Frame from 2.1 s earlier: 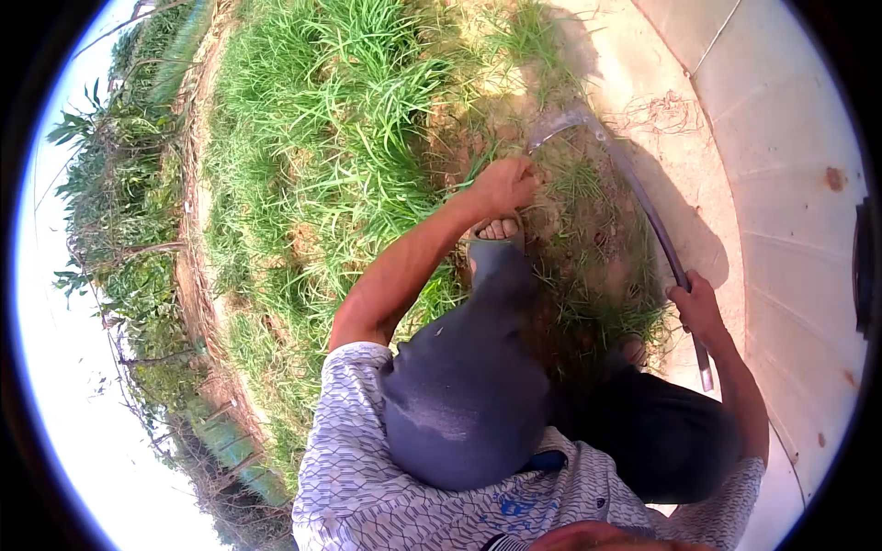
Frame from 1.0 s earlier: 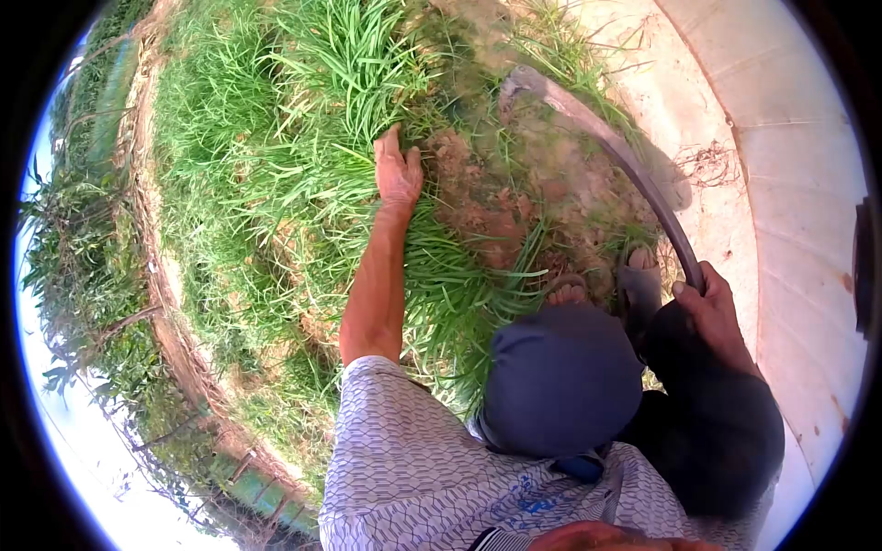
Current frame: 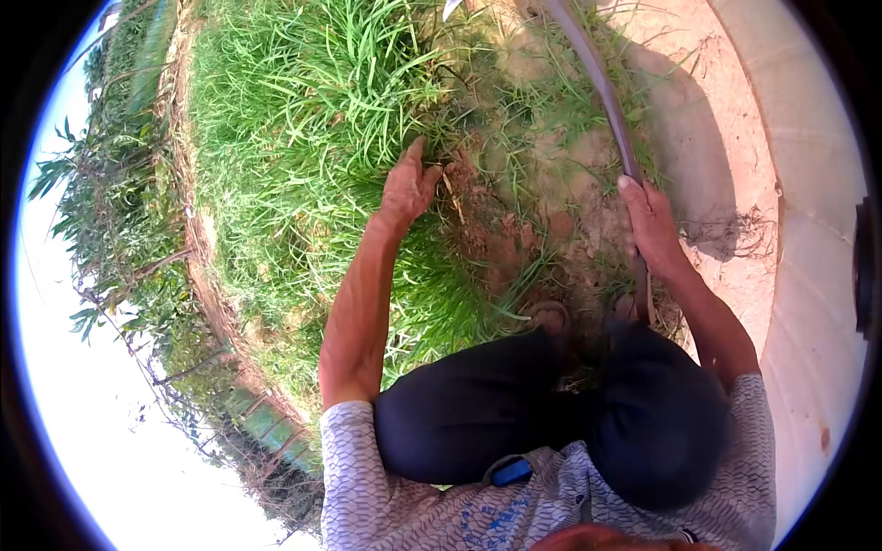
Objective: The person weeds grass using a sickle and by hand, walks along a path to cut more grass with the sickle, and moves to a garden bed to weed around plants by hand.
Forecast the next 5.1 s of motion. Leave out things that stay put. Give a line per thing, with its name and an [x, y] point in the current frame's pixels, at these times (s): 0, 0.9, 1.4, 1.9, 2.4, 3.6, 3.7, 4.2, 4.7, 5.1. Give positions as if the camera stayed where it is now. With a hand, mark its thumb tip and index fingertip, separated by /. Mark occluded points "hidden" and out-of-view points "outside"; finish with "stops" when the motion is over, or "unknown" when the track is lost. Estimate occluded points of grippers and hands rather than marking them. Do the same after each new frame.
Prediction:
long-handled sickle: [609, 99] [552, 126] [582, 136] [591, 177] [589, 230] [604, 176] [612, 123] [602, 163] [598, 142] [609, 205]
left hand: [435, 169]/[422, 140] [426, 109]/[422, 109] [475, 199]/[469, 193] [440, 169]/[435, 160] [466, 237]/[464, 226] [496, 198]/[491, 191] [455, 156]/[460, 153] [520, 265]/[517, 231] [485, 219]/[482, 205] [468, 241]/[466, 218]
right hand: [621, 187]/[620, 209] [597, 207]/[604, 228] [615, 242]/[619, 262] [637, 287]/[636, 302] [647, 319]/[640, 318] [646, 290]/[644, 305] [645, 251]/[643, 271] [642, 279]/[649, 284] [638, 281]/[643, 289] [650, 316]/[651, 317]

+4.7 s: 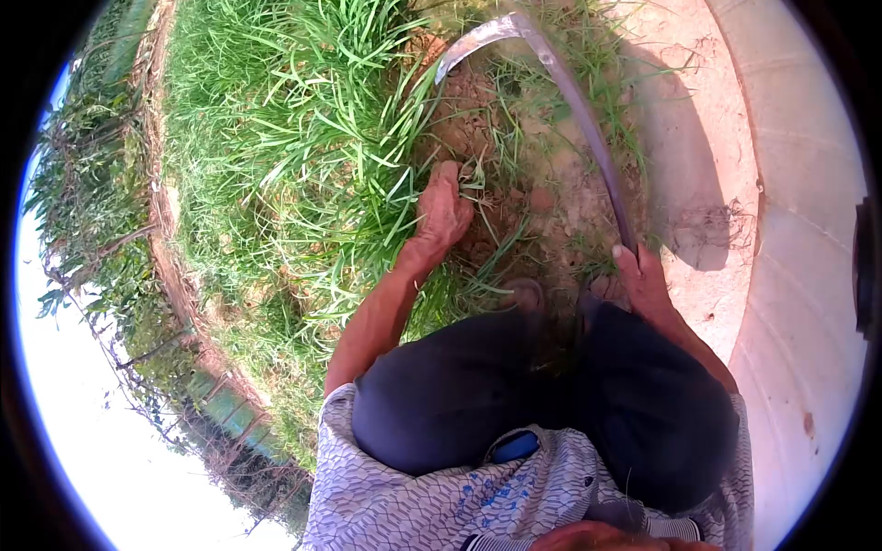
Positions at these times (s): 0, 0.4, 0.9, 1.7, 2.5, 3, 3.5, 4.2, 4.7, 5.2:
long-handled sickle: [586, 121] [590, 185] [629, 194] [802, 464] hidden hidden hidden hidden outside outside
left hand: [465, 188]/[463, 173] [444, 211]/[444, 188] [524, 256]/[514, 232] [244, 514]/[238, 508] outside outside outside outside outside outside
right hand: [618, 260]/[622, 269] [628, 296]/[628, 299] [667, 326]/[675, 338] unknown

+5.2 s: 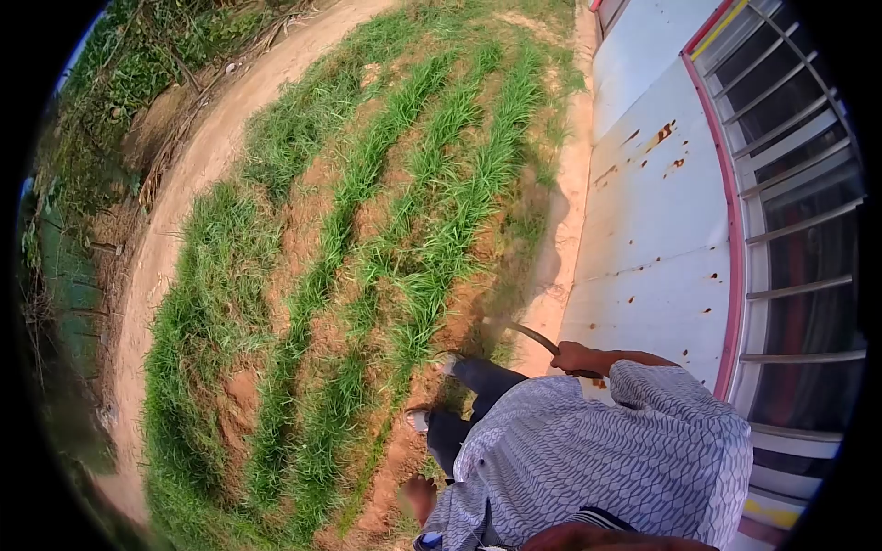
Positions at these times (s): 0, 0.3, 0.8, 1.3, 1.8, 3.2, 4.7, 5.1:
long-handled sickle: [532, 335] [531, 350] [524, 276] [536, 299] [486, 330] [363, 476] outside outside
left hand: [428, 475]/[431, 472] [412, 482]/[413, 481] [426, 460]/[425, 458] [423, 463]/[421, 461] [486, 503]/[484, 500] outside outside outside
right hand: [552, 366]/[562, 364] [549, 377]/[561, 374] [556, 360]/[565, 355] [554, 330]/[562, 332] [529, 339]/[538, 332] [377, 467]/[379, 457] outside/[322, 550] outside

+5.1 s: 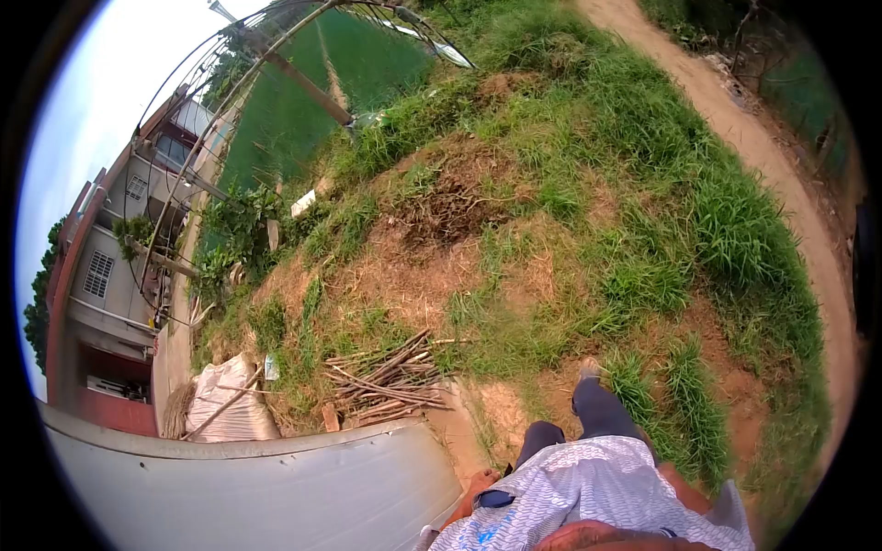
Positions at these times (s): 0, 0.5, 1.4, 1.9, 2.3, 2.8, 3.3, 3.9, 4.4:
long-handled sickle: [676, 422] [699, 284] [682, 342] [741, 274] [733, 258] [659, 213] [723, 295] [706, 268] [697, 243]
bunch of long green grass: hidden hidden [730, 221] [730, 221] [730, 221] [730, 221] [730, 221] [719, 195] [716, 193]
left hand: [498, 469]/[498, 469] [503, 368]/[504, 370] [549, 206]/[546, 213] [613, 161]/[609, 166] [672, 186]/[675, 188] [706, 229]/[712, 234] [708, 239]/[723, 252] [704, 202]/[703, 200] [705, 191]/[703, 191]
right hand: [645, 470]/[654, 474] [680, 344]/[684, 349] [661, 351]/[659, 354] [724, 282]/[724, 286] [715, 247]/[712, 249] [644, 211]/[646, 215] [702, 265]/[699, 267] [680, 233]/[679, 236] [674, 220]/[676, 223]

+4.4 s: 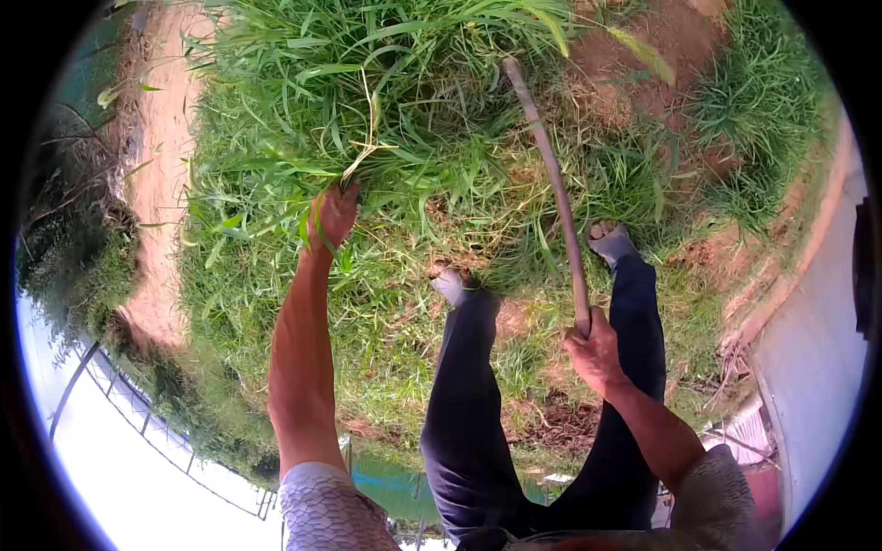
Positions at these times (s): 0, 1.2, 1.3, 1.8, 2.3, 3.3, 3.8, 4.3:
long-handled sickle: [557, 186] [589, 30] [566, 33] [585, 35] [508, 118] [504, 246] [496, 94] [539, 315]
bunch of long green grass: [345, 165] [346, 212] [357, 212] [364, 224] [362, 231] [345, 215] [380, 230] [363, 178]
left hand: [350, 183]/[347, 179] [379, 231]/[385, 231] [383, 232]/[392, 231] [383, 245]/[387, 230] [384, 242]/[391, 233] [406, 277]/[371, 240] [442, 286]/[407, 242] [449, 240]/[456, 182]
right hand: [566, 318]/[578, 315] [542, 132]/[545, 133] [513, 166]/[522, 166] [524, 132]/[537, 132] [515, 205]/[527, 201] [520, 323]/[532, 313] [500, 205]/[513, 199] [565, 467]/[583, 453]

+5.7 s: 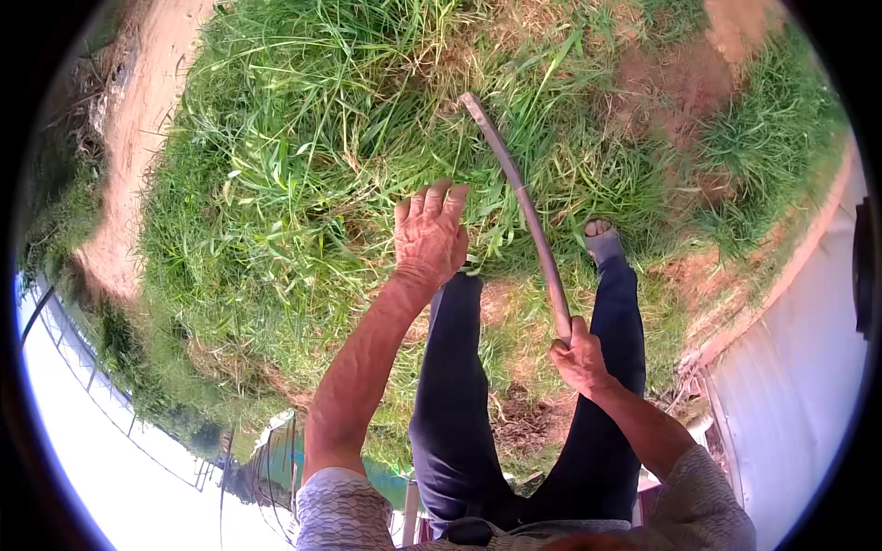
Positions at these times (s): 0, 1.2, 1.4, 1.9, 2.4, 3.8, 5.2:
long-handled sickle: [525, 204] [526, 201] [571, 129] [514, 151] [561, 339] [640, 169] [649, 239]
bunch of long green grass: [372, 158] [332, 166] [322, 167] [319, 182] [361, 150] [487, 103] [294, 250]
left hand: [450, 226]/[449, 179] [331, 212]/[328, 210] [321, 210]/[318, 208] [314, 227]/[313, 224] [399, 198]/[415, 154] [504, 146]/[498, 139] [307, 316]/[302, 302]
right hand: [567, 324]/[567, 333] [560, 333]/[571, 324] [541, 255]/[552, 249] [547, 272]/[551, 281] [620, 482]/[633, 470] [676, 283]/[683, 274] [688, 385]/[697, 376]

